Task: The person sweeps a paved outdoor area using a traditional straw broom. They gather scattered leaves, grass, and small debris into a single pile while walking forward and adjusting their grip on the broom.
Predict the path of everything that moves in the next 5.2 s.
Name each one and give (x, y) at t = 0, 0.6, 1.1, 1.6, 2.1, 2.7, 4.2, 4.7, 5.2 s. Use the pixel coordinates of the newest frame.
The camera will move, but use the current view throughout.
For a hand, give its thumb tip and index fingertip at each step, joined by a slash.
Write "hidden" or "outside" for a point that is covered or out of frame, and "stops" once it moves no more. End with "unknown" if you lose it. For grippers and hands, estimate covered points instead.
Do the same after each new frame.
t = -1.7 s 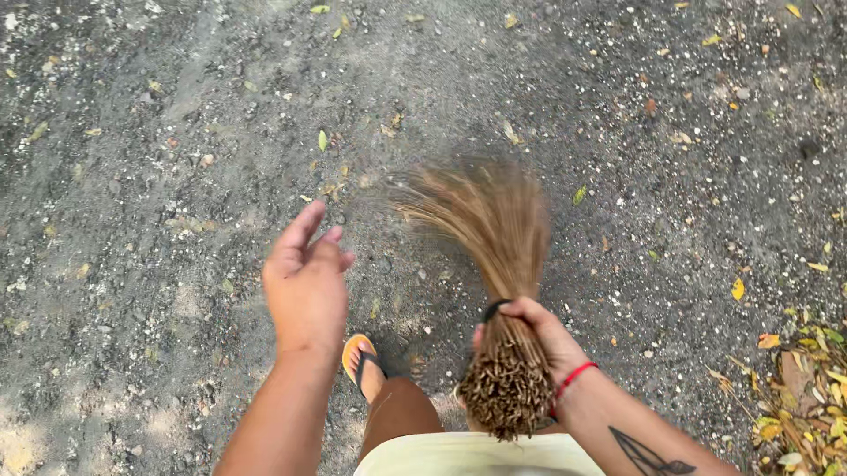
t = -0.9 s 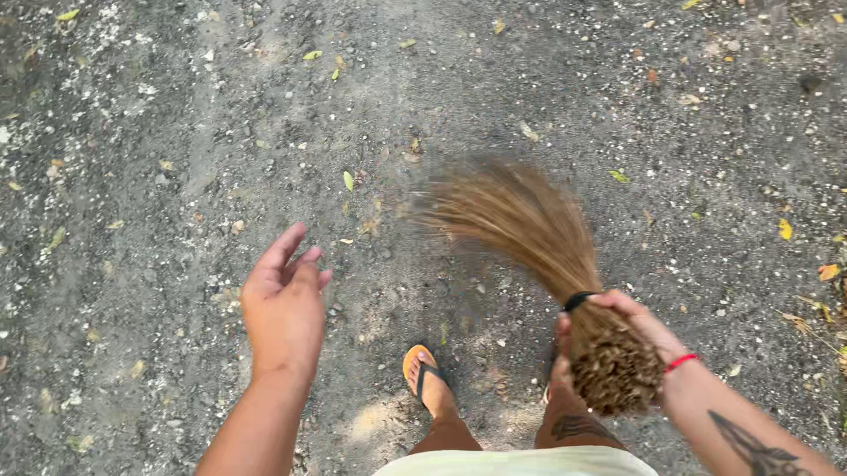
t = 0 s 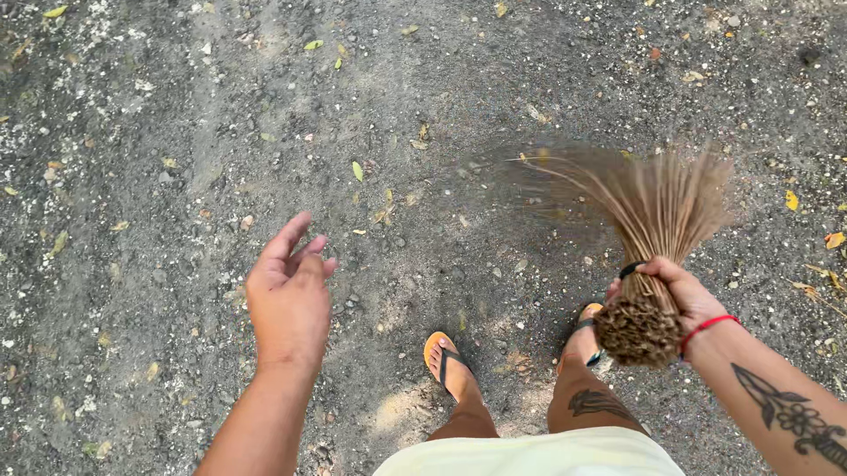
straw broom with black band: (651, 243) (609, 317) (642, 285) (624, 268) (440, 317) (415, 334) (507, 304) (423, 329) (400, 280)
left hand: (314, 261)/(304, 222) (354, 256)/(348, 217) (358, 274)/(355, 234) (316, 282)/(309, 239) (323, 307)/(310, 267) (257, 371)/(236, 330) (272, 374)/(254, 335) (309, 336)/(293, 294) (253, 388)/(236, 343)
right hand: (637, 263)/(624, 270) (657, 371)/(620, 379) (648, 341)/(617, 347) (597, 297)/(590, 305) (485, 365)/(476, 389) (465, 375)/(457, 395) (550, 377)/(552, 380) (463, 397)/(460, 390) (426, 357)/(425, 345)

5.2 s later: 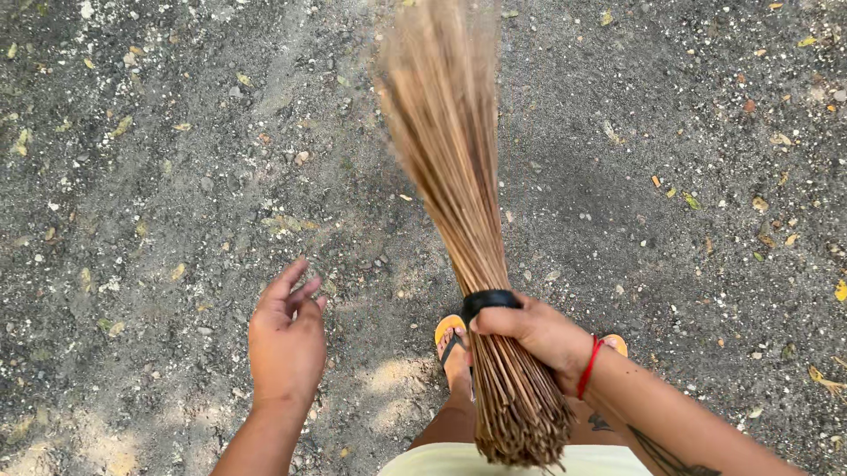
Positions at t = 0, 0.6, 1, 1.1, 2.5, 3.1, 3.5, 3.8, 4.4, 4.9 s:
straw broom with black band: (472, 245) (545, 262) (542, 284) (546, 278) (733, 170) (707, 151) (795, 170) (710, 117) (721, 96) (575, 43)
left hand: (312, 304)/(304, 258) (343, 278)/(340, 238) (369, 255)/(370, 215) (379, 247)/(381, 204) (555, 43)/outside (616, 17)/outside outside outside outside outside
right hand: (482, 324)/(477, 314) (516, 323)/(505, 333) (559, 326)/(543, 340) (540, 325)/(528, 337) (721, 191)/(698, 202) (748, 191)/(706, 210) (759, 199)/(731, 208) (721, 163)/(684, 174) (662, 104)/(640, 125) (573, 67)/(545, 90)

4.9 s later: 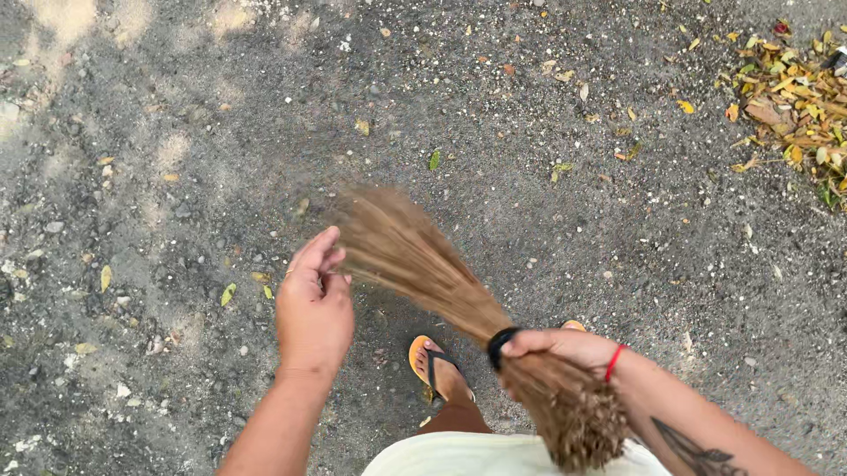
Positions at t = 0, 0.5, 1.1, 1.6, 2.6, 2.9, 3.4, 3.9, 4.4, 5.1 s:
straw broom with black band: (470, 309) (517, 233) (448, 152) (414, 174) (622, 59) (569, 19) (631, 3) outside outside outside
left hand: (336, 275)/(337, 231) (256, 266)/(236, 205) (229, 208)/(216, 156) (315, 108)/(311, 60) (391, 19)/outside outside outside outside outside outside
right hand: (509, 350)/(502, 371) (510, 293)/(518, 280) (433, 175)/(428, 194) (439, 212)/(435, 229) (626, 67)/(615, 84) (558, 53)/(546, 70) (631, 10)/(615, 33) (494, 4)/(474, 33) outside outside

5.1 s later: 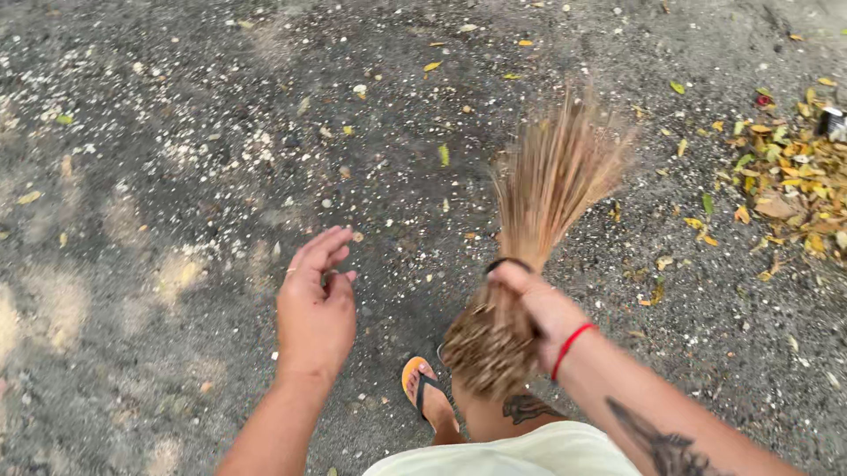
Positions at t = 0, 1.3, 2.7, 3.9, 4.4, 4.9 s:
straw broom with black band: (525, 246) (628, 148) (745, 225) outside outside outside
left hand: (336, 276)/(349, 232) (498, 84)/(527, 53) (721, 72)/(751, 59) (793, 138)/(818, 119) (811, 155)/(832, 137) (816, 149)/(843, 129)
right hand: (493, 278)/(488, 288) (636, 163)/(608, 179) (688, 229)/(669, 237) outside/(844, 369) outside outside

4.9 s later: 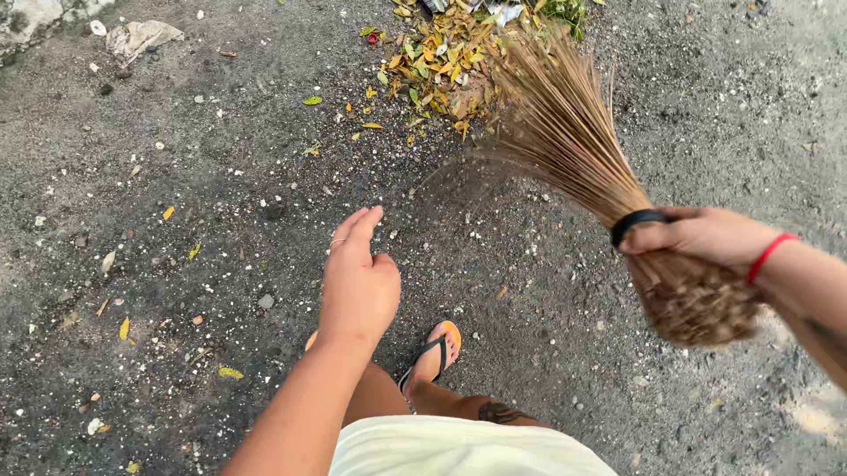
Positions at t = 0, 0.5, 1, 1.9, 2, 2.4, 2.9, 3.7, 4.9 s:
straw broom with black band: (609, 192) (317, 249) (385, 121) (350, 68) (325, 66) (262, 82) (409, 28) outside outside
left hand: (377, 255)/(375, 210) (283, 197)/(251, 106) (186, 153)/(160, 85) (130, 116)/(130, 88) (143, 114)/(139, 82) (163, 50)/(152, 23) (232, 37)/(218, 3) outside outside
right hand: (635, 241)/(636, 236) (358, 291)/(356, 314) (372, 180)/(390, 187) (340, 105)/(351, 134) (300, 119)/(324, 123) (281, 111)/(285, 139) (409, 72)/(421, 97) outside/(407, 17) outside

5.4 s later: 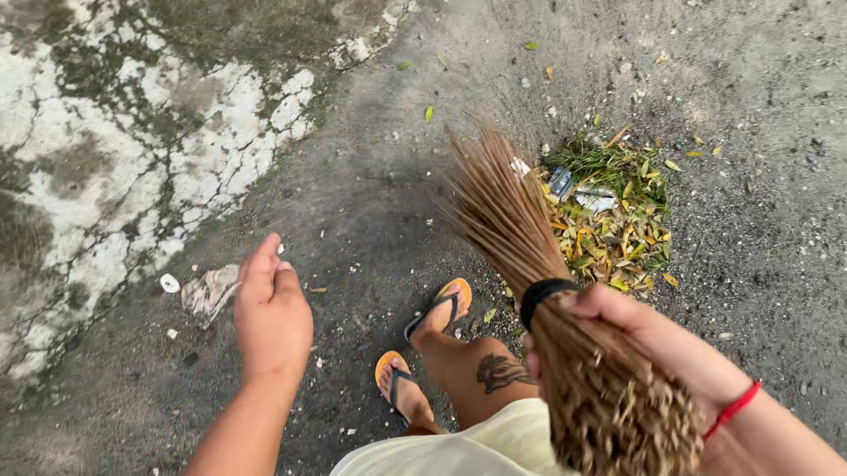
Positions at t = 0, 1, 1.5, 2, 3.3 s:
straw broom with black band: (532, 264) (587, 193) (559, 269) (529, 439) outside
left hand: (284, 265)/(275, 237) (490, 101)/(494, 81) (559, 215)/(543, 264) (502, 435)/(503, 442) outside
right hand: (563, 293)/(531, 313) (635, 251)/(571, 250) (459, 399)/(559, 356) outside outside

